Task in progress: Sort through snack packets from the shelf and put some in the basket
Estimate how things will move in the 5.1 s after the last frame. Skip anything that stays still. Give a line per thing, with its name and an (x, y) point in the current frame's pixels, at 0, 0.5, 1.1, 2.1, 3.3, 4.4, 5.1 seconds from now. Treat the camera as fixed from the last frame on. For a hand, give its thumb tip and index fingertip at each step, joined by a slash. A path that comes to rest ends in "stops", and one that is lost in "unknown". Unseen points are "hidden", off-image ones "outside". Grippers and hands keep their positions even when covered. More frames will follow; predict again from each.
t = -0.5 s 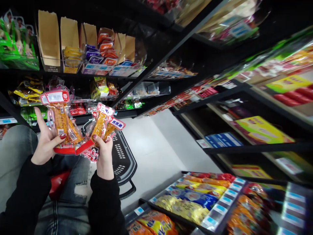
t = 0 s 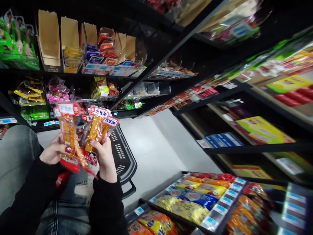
bunch of red-edged snack stick packets: (72, 136) (82, 141) (82, 139) (74, 139) (71, 137) (78, 138) (80, 140)
red-edged snack stick packet: hidden hidden hidden (115, 137) (113, 128) hidden hidden
left hand: (71, 148)/(76, 136) (82, 149)/(84, 141) (88, 146)/(90, 139) (68, 131)/(79, 127) (63, 130)/(77, 122) (69, 134)/(77, 136) (79, 140)/(84, 141)
right hand: (90, 140)/(92, 132) (85, 137)/(82, 129) (89, 137)/(89, 136) (120, 131)/(113, 128) (105, 131)/(113, 128) (92, 132)/(89, 129) (89, 135)/(81, 130)

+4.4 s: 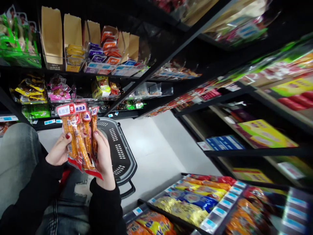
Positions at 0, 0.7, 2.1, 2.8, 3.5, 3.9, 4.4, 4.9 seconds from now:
bunch of red-edged snack stick packets: (80, 137) (81, 139) (77, 133) (71, 130) (68, 135) (65, 135) (75, 137) (82, 138)
red-edged snack stick packet: hidden hidden (89, 130) (118, 129) (115, 139) (108, 125) (90, 130) hidden
left hand: (71, 133)/(79, 135) (80, 140)/(85, 140) (83, 135)/(85, 129) (71, 127)/(71, 127) (67, 129)/(70, 118) (62, 126)/(69, 118) (72, 135)/(72, 130) (82, 135)/(84, 134)
right hand: (94, 131)/(91, 128) (90, 134)/(83, 129) (92, 137)/(95, 132) (110, 135)/(110, 137) (111, 136)/(105, 141) (114, 131)/(110, 134) (86, 133)/(80, 134) (98, 130)/(92, 123)

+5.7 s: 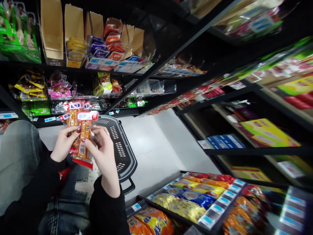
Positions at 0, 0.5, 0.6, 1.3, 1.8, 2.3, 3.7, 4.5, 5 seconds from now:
bunch of red-edged snack stick packets: (76, 129) (76, 125) (76, 125) (80, 130) (77, 129) (70, 127) (82, 135) stops
red-edged snack stick packet: (85, 137) (92, 129) (93, 128) (95, 132) (92, 131) (121, 135) (86, 133) hidden hidden
left hand: (81, 130)/(80, 128) (79, 126)/(62, 109) (77, 127)/(72, 115) (88, 137)/(86, 127) (83, 137)/(83, 126) (73, 135)/(77, 123) (88, 146)/(90, 129) (89, 134)/(87, 127) (87, 134)/(87, 129)
right hand: (85, 139)/(89, 137) (93, 130)/(94, 130) (95, 130)/(95, 130) (97, 132)/(96, 134) (94, 132)/(94, 132) (118, 134)/(118, 133) (96, 130)/(91, 122) (96, 129)/(96, 130) (102, 128)/(101, 131)

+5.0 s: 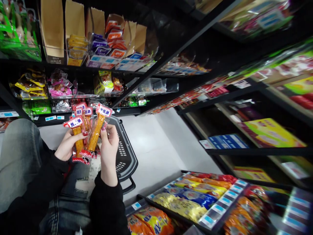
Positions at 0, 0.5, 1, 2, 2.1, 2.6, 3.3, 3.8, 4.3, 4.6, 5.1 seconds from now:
bunch of red-edged snack stick packets: (81, 133) (78, 132) (74, 132) (88, 136) (87, 136) (82, 133) (82, 135) (81, 135) (82, 136) (83, 136) (74, 131)
red-edged snack stick packet: (97, 131) (95, 131) (117, 136) hidden hidden hidden hidden hidden hidden hidden hidden
red-edged snack stick packet: hidden hidden hidden hidden hidden hidden hidden hidden (91, 141) (95, 141) (121, 144)
left hand: (88, 133)/(87, 128) (87, 133)/(86, 125) (80, 134)/(80, 125) (91, 142)/(92, 134) (91, 140)/(91, 133) (79, 124)/(80, 122) (82, 129)/(85, 126) (81, 127)/(84, 124) (86, 133)/(83, 124) (86, 133)/(84, 123) (78, 130)/(80, 120)
right hand: (103, 127)/(102, 130) (100, 127)/(99, 129) (114, 129)/(111, 131) (97, 128)/(96, 126) (100, 128)/(99, 126) (77, 141)/(87, 122) (86, 133)/(85, 124) (84, 135)/(85, 129) (87, 137)/(88, 127) (93, 134)/(96, 130) (118, 132)/(118, 130)

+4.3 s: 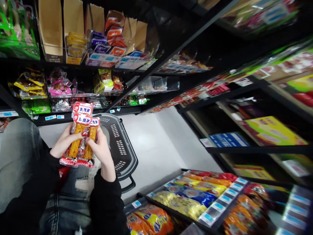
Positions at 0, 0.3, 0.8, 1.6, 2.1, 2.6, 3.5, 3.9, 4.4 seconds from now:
bunch of red-edged snack stick packets: (82, 136) (82, 136) (73, 131) (87, 140) (84, 138) (80, 134) (75, 126) (78, 130) (79, 131)
red-edged snack stick packet: (90, 141) (94, 140) (121, 144) (101, 136) hidden hidden hidden hidden hidden
red-edged snack stick packet: hidden hidden hidden hidden hidden (81, 138) (112, 134) (106, 133) (97, 135)
left hand: (85, 133)/(83, 123) (85, 132)/(83, 123) (77, 130)/(79, 119) (87, 140)/(93, 131) (88, 141)/(92, 131) unknown
right hand: (86, 137)/(88, 126) (92, 134)/(95, 130) (118, 131)/(118, 129) (103, 127)/(91, 124) (105, 128)/(104, 129) (80, 141)/(87, 135) (120, 125)/(106, 121) (109, 126)/(97, 125) (97, 129)/(90, 130)

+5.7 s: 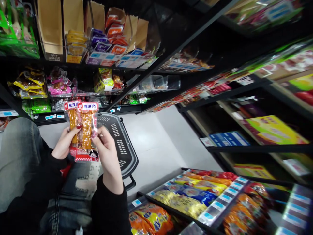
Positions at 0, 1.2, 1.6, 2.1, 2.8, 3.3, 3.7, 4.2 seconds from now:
red-edged snack stick packet: (88, 131) (115, 131) (94, 129) hidden hidden hidden hidden hidden
red-edged snack stick packet: hidden hidden hidden hidden (90, 123) (95, 123) (86, 123) (83, 126)
left hand: (80, 124)/(84, 125) (70, 126)/(77, 119) (77, 128)/(80, 127) (83, 126)/(85, 127) (87, 131)/(88, 129) (85, 128)/(85, 123) (80, 124)/(84, 125) (78, 123)/(81, 126)
right hand: (90, 134)/(93, 140) (121, 137)/(96, 134) (89, 132)/(81, 130) (76, 143)/(87, 130) (89, 134)/(95, 126) (91, 132)/(97, 120) (88, 130)/(92, 123) (91, 130)/(91, 133)

